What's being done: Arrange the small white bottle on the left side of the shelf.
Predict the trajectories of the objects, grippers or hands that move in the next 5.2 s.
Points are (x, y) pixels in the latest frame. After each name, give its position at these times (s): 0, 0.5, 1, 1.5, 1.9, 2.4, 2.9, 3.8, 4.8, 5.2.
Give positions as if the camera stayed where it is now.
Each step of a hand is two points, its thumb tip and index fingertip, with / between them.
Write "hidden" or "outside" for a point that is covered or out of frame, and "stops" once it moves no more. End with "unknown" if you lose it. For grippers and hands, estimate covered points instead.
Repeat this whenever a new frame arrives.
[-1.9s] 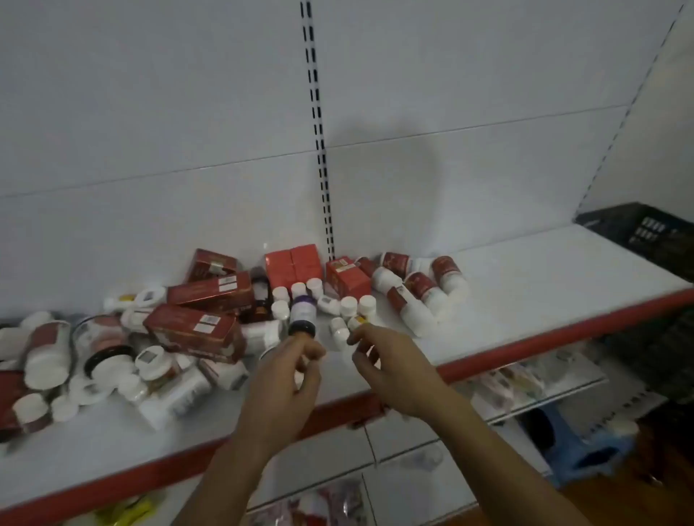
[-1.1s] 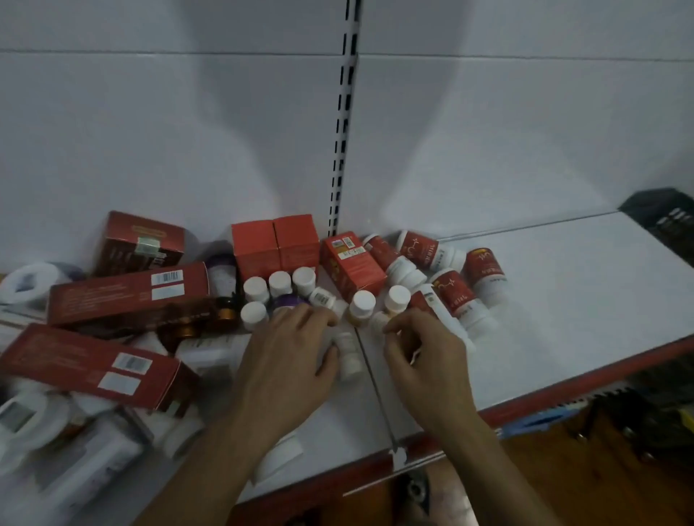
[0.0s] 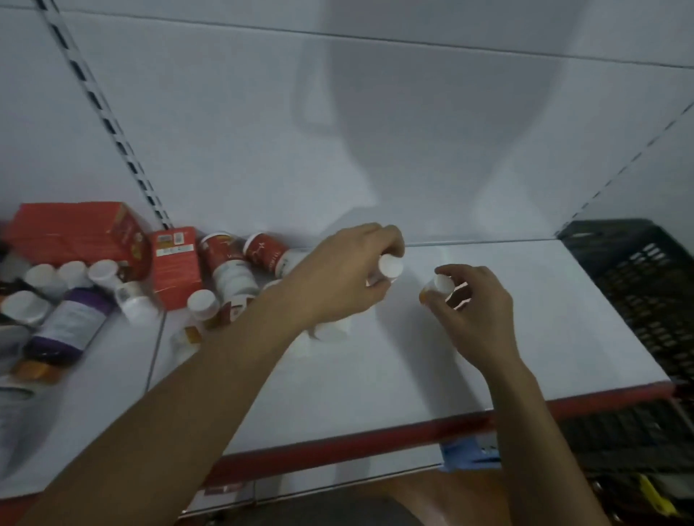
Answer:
small white bottle with yellow label: (137, 304) (137, 304) (152, 316) (258, 283) (410, 305) (405, 307) stops
small white bottle with yellow label: (204, 308) (202, 307) (200, 306) (361, 310) (482, 311) (474, 316) (467, 321) stops
small white bottle with dark label: (105, 274) (105, 274) (105, 274) (105, 274) (105, 274) (105, 274) (110, 276) (167, 255) (437, 310) (428, 313)
small white bottle with yellow label: (186, 343) (186, 343) (186, 343) (186, 343) (186, 343) hidden hidden (275, 293) (503, 297) hidden
left hand: (389, 279)/(393, 259) (251, 280)/(261, 251) (124, 337)/(147, 309) (266, 296)/(265, 268) (411, 301)/(413, 286) (277, 298)/(272, 284) (110, 283)/(106, 261) (165, 259)/(150, 245) (445, 318)/(453, 306) (396, 326)/(371, 282)
right hand: (426, 294)/(436, 273) (375, 310)/(387, 284) (188, 322)/(184, 291) (339, 320)/(366, 290) (472, 323)/(493, 306) (393, 308)/(391, 286) (183, 363)/(170, 318) (260, 304)/(253, 279) (494, 303)/(499, 292) (458, 287)/(436, 269)

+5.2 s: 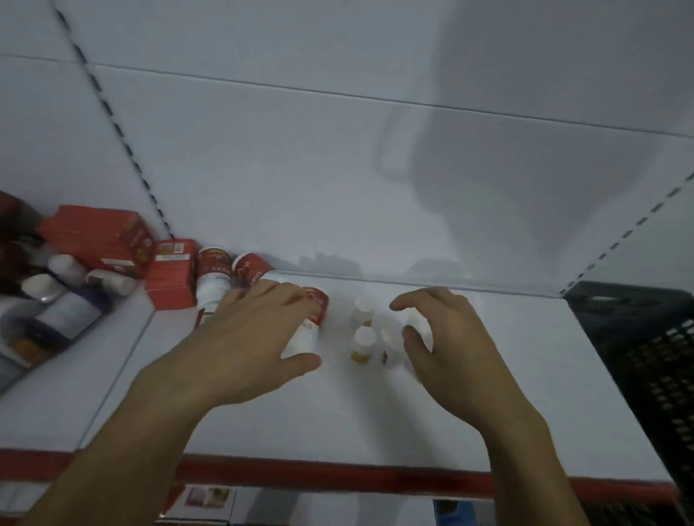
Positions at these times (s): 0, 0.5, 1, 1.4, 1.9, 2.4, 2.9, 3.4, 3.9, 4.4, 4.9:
small white bottle: (65, 268) (62, 261) (58, 252) (55, 244) (305, 300) (393, 351) (349, 327) (304, 302) hidden hidden hidden
small white bottle with dark label: (112, 282) (112, 282) (138, 284) (163, 286) (433, 350) (452, 303) (422, 318) stops
small white bottle: (42, 289) hidden hidden hidden hidden hidden hidden hidden (40, 293) outside outside
white jar with barcode on lid: outside outside outside outside hidden hidden hidden hidden hidden outside (77, 272)
left hand: (328, 355)/(325, 310) (38, 285)/(38, 252) (64, 275)/(63, 251) (80, 255)/(81, 233) (326, 315)/(330, 303) (392, 373)/(401, 369) (345, 320)/(350, 315) (85, 272)/(89, 252) (27, 285)/(45, 267) outside outside
right hand: (410, 329)/(389, 307) (104, 300)/(88, 272) (111, 306)/(111, 282) (168, 281)/(165, 258) (428, 346)/(446, 337) (451, 302)/(459, 296) (423, 293)/(424, 283) (141, 270)/(147, 254) (96, 336)/(62, 296) outside (48, 300)/(42, 252)

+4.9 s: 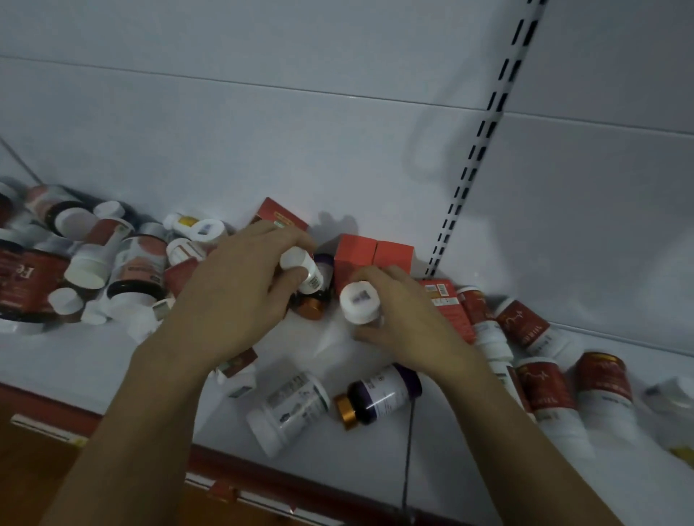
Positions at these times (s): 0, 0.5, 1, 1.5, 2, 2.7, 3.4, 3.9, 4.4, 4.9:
small white bottle: (301, 270) (530, 309) (644, 353) (638, 359) stops
white jar with barcode on lid: (361, 304) (344, 307) stops
dark purple bottle with orange cap: (378, 395) (378, 395) (378, 395) (378, 395) (378, 395) (363, 384) (350, 375) (383, 353) (381, 358) (381, 358)
white bottle with grey printed label: (287, 412) (287, 412) (287, 412) (287, 412) (287, 412) (299, 411) (310, 410) (308, 391) (316, 396) (309, 381)
white bottle with red label: (512, 390) (512, 390) (512, 390) (522, 427) (522, 384) (474, 375) (479, 387) stops
white bottle with red label: (605, 395) (605, 395) (605, 395) (591, 418) (632, 357) (517, 384) stops
small bright red box: (447, 307) (447, 307) (447, 307) (447, 307) (447, 307) (447, 307) (447, 307) (447, 307) (447, 307) (431, 314)
small bright red box: (355, 258) (355, 258) (355, 258) (355, 258) (355, 258) (355, 258) (355, 258) (355, 258) (355, 258) (371, 263)
left hand: (301, 269)/(313, 247) (550, 306)/(570, 288) (660, 368)/(668, 344) (553, 514)/(567, 409) (531, 374)/(534, 354) (490, 382)/(486, 319) (314, 428)/(323, 368) (324, 416)/(306, 369) (348, 350)/(348, 319) (372, 287)/(374, 240)
right hand: (354, 334)/(349, 285) (624, 362)/(623, 333) outside (615, 421)/(566, 391) (595, 354)/(625, 322) (549, 381)/(568, 349) (364, 408)/(347, 362) (382, 380)/(382, 316) (444, 300)/(438, 276) (419, 306)/(444, 297)

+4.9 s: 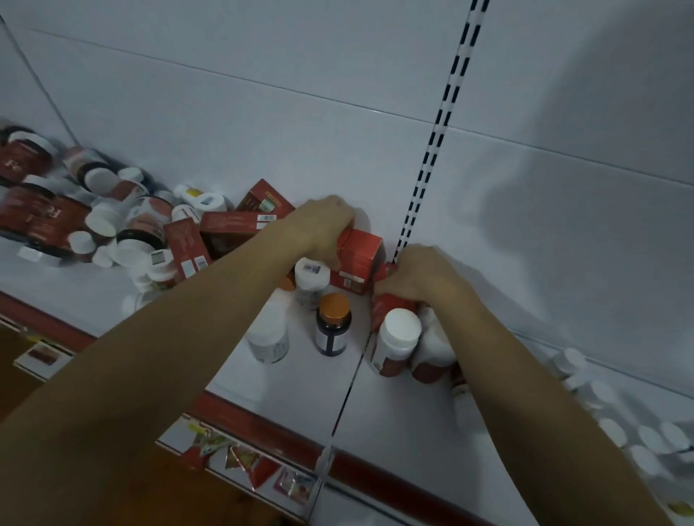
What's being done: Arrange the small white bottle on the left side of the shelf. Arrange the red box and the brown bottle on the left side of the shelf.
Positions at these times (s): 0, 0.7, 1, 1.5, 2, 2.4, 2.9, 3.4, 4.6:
small bright red box: (388, 298) (291, 223) outside outside outside outside stops
small bright red box: (343, 247) (180, 167) outside outside outside outside stops
left hand: (338, 266)/(347, 228) (159, 159)/(148, 116) outside outside outside outside outside outside outside
right hand: (376, 288)/(400, 283) (275, 203)/(314, 165) outside outside outside outside outside outside outside

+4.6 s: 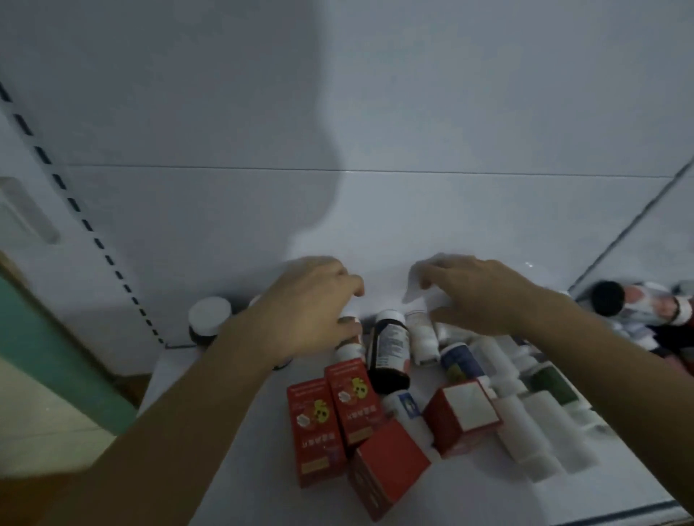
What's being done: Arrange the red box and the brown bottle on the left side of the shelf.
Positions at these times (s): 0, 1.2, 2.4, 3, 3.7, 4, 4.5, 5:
brown bottle with white cap and pink label: (389, 350) (220, 348) (213, 380) stops
brown bottle with white cap and pink label: hidden (306, 319) hidden (296, 376) stops
white bottle with orange label and stickered cap: (349, 339) (349, 339) (396, 320) (482, 306) (488, 317) (677, 342) outside outside
white bottle with blue label: (410, 420) (410, 420) (410, 420) (415, 454) (463, 314) (579, 289) outside outside
left hand: (366, 320)/(364, 287) (248, 349)/(222, 304) (378, 368)/(379, 341) (445, 459)/(417, 405) (546, 313)/(461, 306) (633, 300)/(582, 275) outside outside
right hand: (428, 312)/(417, 282) (311, 315)/(291, 275) (395, 339)/(378, 309) (482, 314)/(482, 290) (491, 319)/(484, 290) (671, 339)/(679, 316) outside outside

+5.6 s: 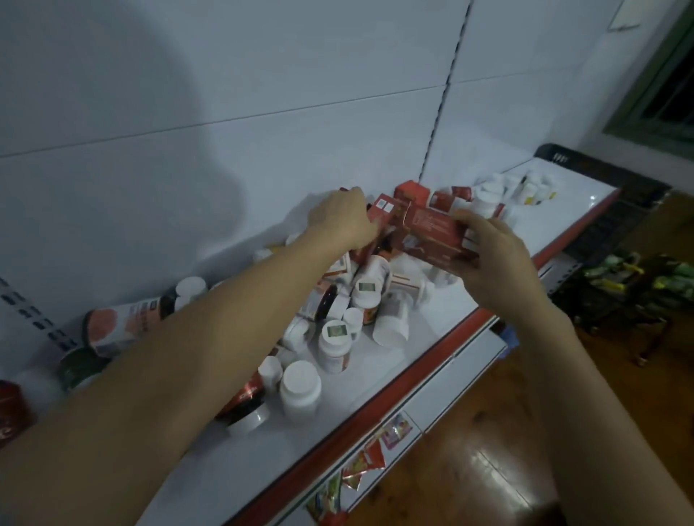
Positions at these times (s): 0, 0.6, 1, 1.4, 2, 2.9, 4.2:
long dark red box: (434, 236) (285, 227) outside hidden hidden hidden hidden
long dark red box: (349, 195) (230, 174) hidden hidden hidden hidden hidden
left hand: (385, 218)/(361, 213) (204, 197)/(195, 154) unknown
right hand: (447, 262)/(456, 219) (301, 241)/(295, 193) outside unknown

